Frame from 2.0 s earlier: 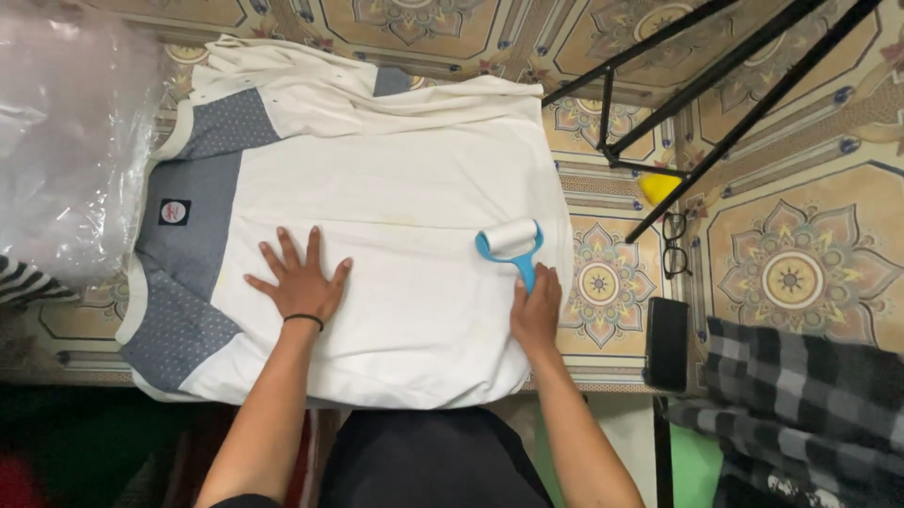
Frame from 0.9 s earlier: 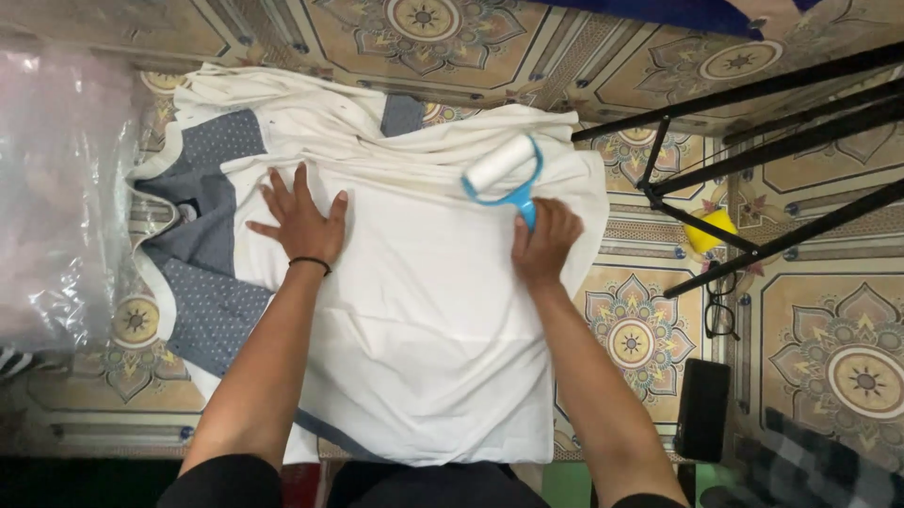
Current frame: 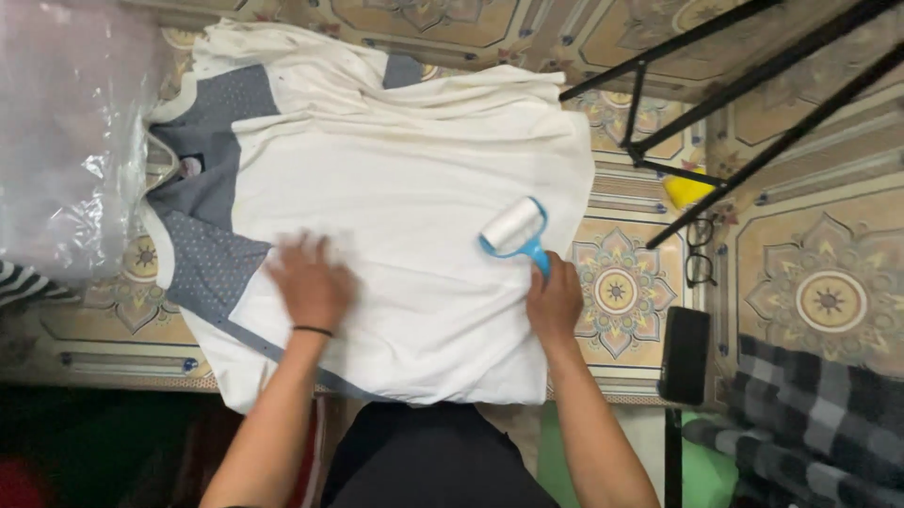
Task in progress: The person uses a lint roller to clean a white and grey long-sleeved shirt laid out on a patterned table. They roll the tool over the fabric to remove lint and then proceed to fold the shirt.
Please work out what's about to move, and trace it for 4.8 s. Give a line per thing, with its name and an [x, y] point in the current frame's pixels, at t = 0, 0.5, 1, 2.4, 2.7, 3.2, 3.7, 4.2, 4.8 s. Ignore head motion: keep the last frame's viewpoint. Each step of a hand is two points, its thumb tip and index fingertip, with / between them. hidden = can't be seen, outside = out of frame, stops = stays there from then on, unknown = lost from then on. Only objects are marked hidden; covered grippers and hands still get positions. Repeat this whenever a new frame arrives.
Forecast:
blue-handled lint roller: [525, 243] [598, 281] [551, 269] [535, 142] [551, 164] [551, 284] [544, 267] [531, 271] [533, 337]
white and grey long-sleeved shirt: [374, 226] [380, 229] [384, 236] [373, 189] [374, 188] [374, 197] [374, 204] [373, 211] [369, 216]
left hand: [339, 270]/[325, 240] [551, 420]/[557, 368] [478, 335]/[467, 294] [329, 159]/[310, 135] [334, 203]/[327, 183] [423, 318]/[406, 277] [533, 413]/[542, 373] [434, 315]/[419, 283] [402, 322]/[367, 294]
right hand: [536, 267]/[546, 254] [590, 311]/[602, 305] [553, 295]/[562, 283] [538, 163]/[552, 156] [550, 191]/[563, 182] [548, 308]/[558, 296] [551, 294]/[558, 278] [546, 295]/[550, 275] [559, 359]/[550, 339]

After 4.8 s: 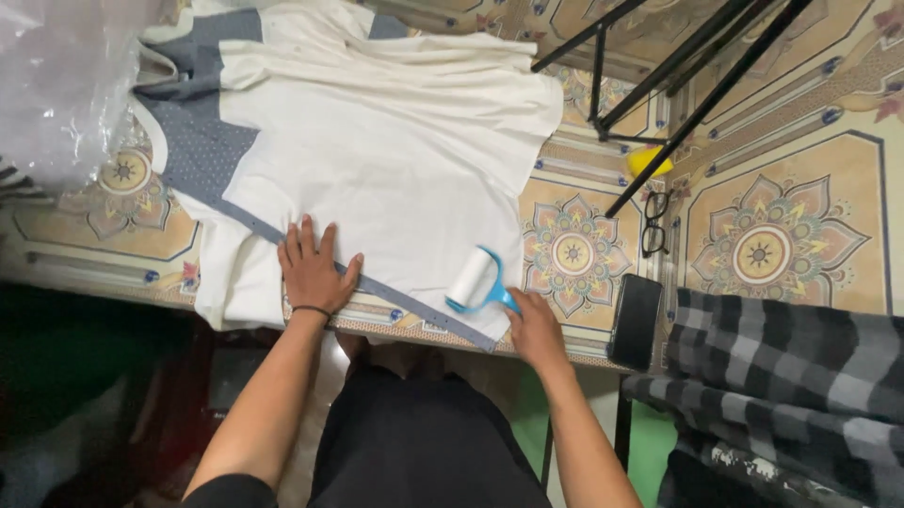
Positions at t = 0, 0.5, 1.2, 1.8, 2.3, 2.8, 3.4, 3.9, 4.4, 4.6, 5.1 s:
blue-handled lint roller: [489, 288] [485, 310] [405, 233] [435, 239] [375, 227] [249, 190] [217, 202] [378, 247] [483, 241] [551, 254] [597, 244]
white and grey long-sleeved shirt: [339, 152] [344, 162] [329, 157] [336, 164] [341, 162] [344, 158] [329, 151] [351, 172] stops
left hand: [361, 257]/[332, 229] [345, 260]/[338, 261] [308, 235]/[305, 227] [263, 231]/[234, 206] [264, 251]/[215, 226] [235, 247]/[208, 232] [178, 242]/[150, 231] [287, 229]/[275, 205] [413, 269]/[406, 232] [417, 266]/[405, 233] [380, 255]/[370, 235]
right hand: [511, 310]/[505, 292] [506, 335]/[503, 313] [416, 252]/[418, 235] [444, 257]/[452, 241] [389, 241]/[389, 223] [260, 200]/[265, 182] [224, 225]/[234, 201] [391, 263]/[393, 240] [499, 261]/[503, 240] [560, 278]/[571, 263] [449, 357]/[472, 323]

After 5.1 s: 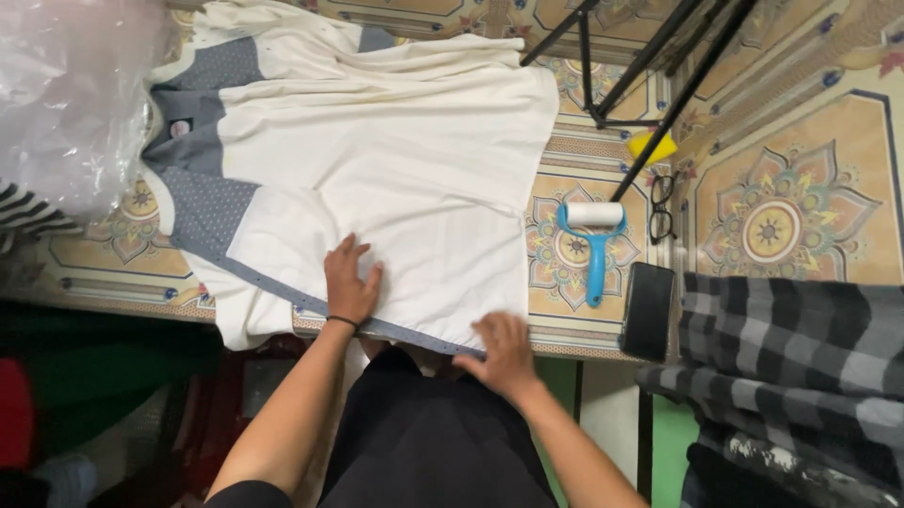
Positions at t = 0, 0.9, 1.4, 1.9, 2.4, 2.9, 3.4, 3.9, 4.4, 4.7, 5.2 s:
white and grey long-sleeved shirt: [350, 181] [335, 165] [328, 144] [330, 156] [322, 175] [319, 217] [322, 212] [332, 199] [335, 196] [335, 191] [338, 185]
left hand: [379, 264]/[368, 245] [161, 208]/[158, 214] [161, 127]/[131, 122] [189, 205]/[148, 217] [148, 254]/[124, 259] [147, 307]/[111, 308] [224, 215]/[212, 201] [194, 196]/[165, 179] [220, 229]/[199, 224] [223, 194]/[198, 194] [277, 87]/[272, 72]
right hand: [452, 360]/[473, 325] [506, 239]/[495, 224] [534, 179]/[559, 173] [524, 182]/[538, 187] [533, 267]/[531, 273] [518, 353]/[524, 333] [529, 244]/[551, 235] [552, 254]/[564, 244] [468, 245]/[470, 242] [474, 217]/[496, 211] [458, 97]/[460, 96]

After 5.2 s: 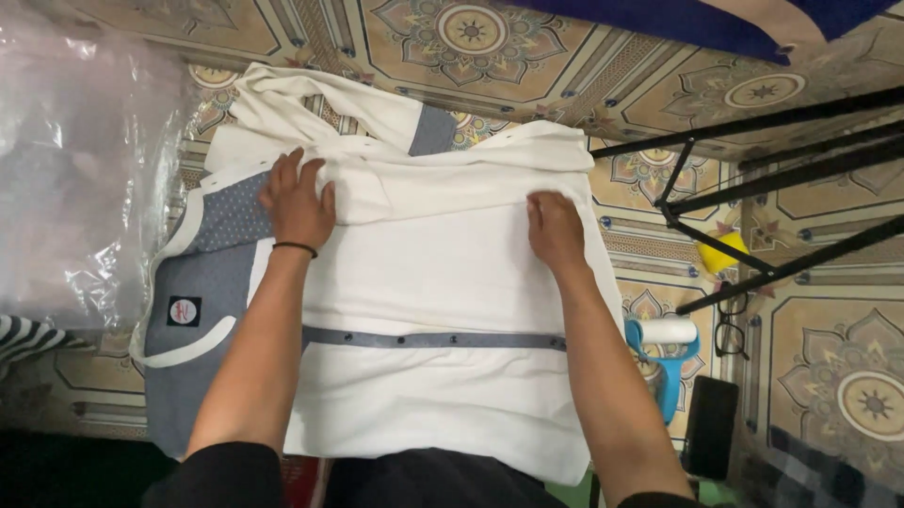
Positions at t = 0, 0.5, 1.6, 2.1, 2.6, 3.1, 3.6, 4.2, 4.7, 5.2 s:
blue-handled lint roller: [670, 356] [670, 356] [670, 356] [670, 356] [670, 356] [670, 356] [670, 356] [670, 352] [675, 293] [678, 301]
white and grey long-sleeved shirt: [395, 299] [396, 297] [388, 313] [387, 313] [388, 317] [384, 319] [391, 325] [409, 335] stops
left hand: [327, 185]/[320, 166] [326, 177]/[320, 169] [260, 319]/[262, 304] [306, 302]/[283, 271] [284, 296]/[265, 272] [458, 450]/[453, 433] [502, 465]/[501, 449] [546, 447]/[545, 424] [570, 456]/[561, 407] [568, 461]/[564, 415]
right hand: [533, 204]/[532, 198] [517, 150]/[501, 129] [592, 358]/[587, 336] [494, 333]/[511, 304] [573, 343]/[598, 326] [595, 378]/[607, 380] [600, 363]/[622, 352] [659, 392]/[689, 374] [666, 328]/[686, 310] [603, 376]/[632, 362]

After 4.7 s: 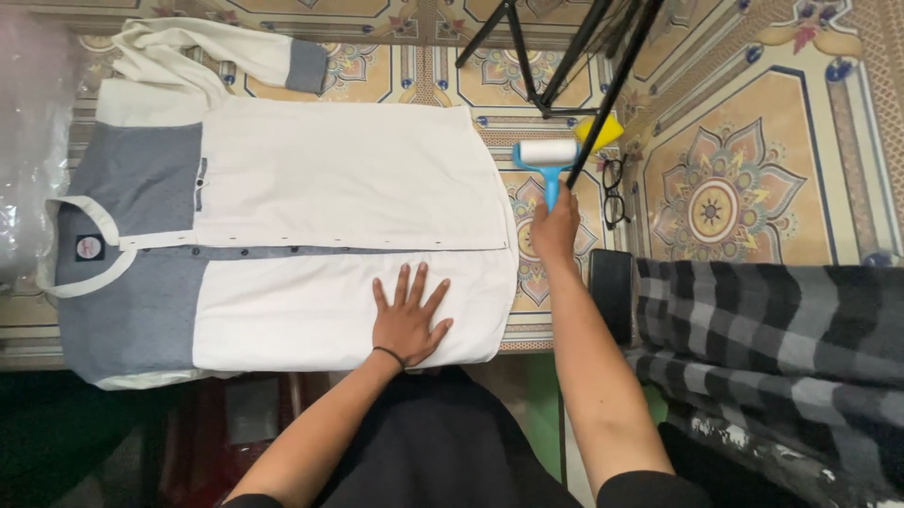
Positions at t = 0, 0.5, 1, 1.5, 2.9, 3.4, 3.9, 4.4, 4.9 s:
left hand: [451, 320]/[446, 284] [451, 327]/[452, 293] [428, 250]/[429, 242] [440, 239]/[442, 237] [434, 228]/[434, 236] stops
right hand: [543, 201]/[559, 181] [489, 254]/[518, 240] [451, 264]/[450, 258] [443, 254]/[449, 245] [436, 245]/[439, 244] [437, 244]/[438, 243] [439, 242]/[441, 231] [438, 238]/[437, 252] [439, 242]/[444, 256]

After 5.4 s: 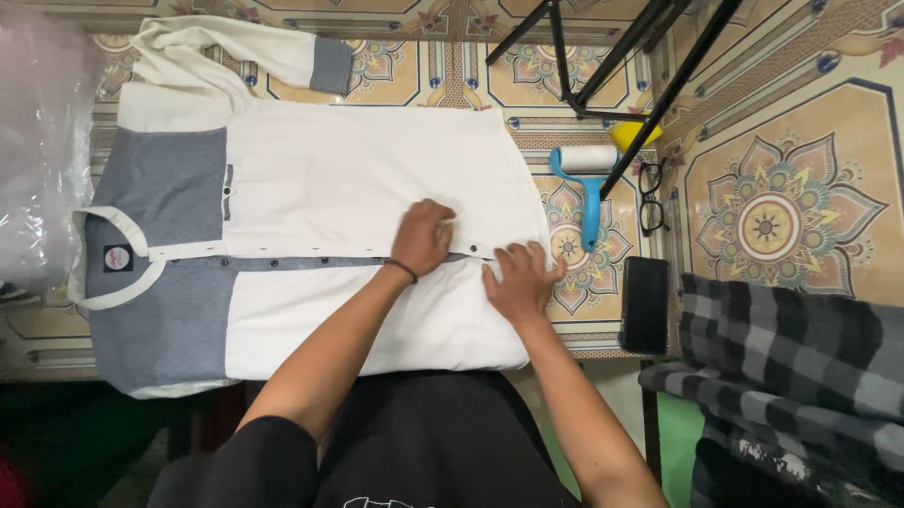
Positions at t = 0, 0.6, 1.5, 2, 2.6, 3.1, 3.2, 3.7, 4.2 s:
left hand: [448, 228]/[453, 217] [384, 271]/[373, 252] [376, 260]/[379, 246] [362, 245]/[368, 243] stops
right hand: [488, 265]/[498, 253] [547, 273]/[561, 258] [430, 249]/[426, 247] [399, 252]/[401, 252] [370, 264]/[378, 258] [370, 258]/[372, 254] [370, 257]/[371, 255] [370, 253]/[372, 253] [376, 256]/[377, 259]

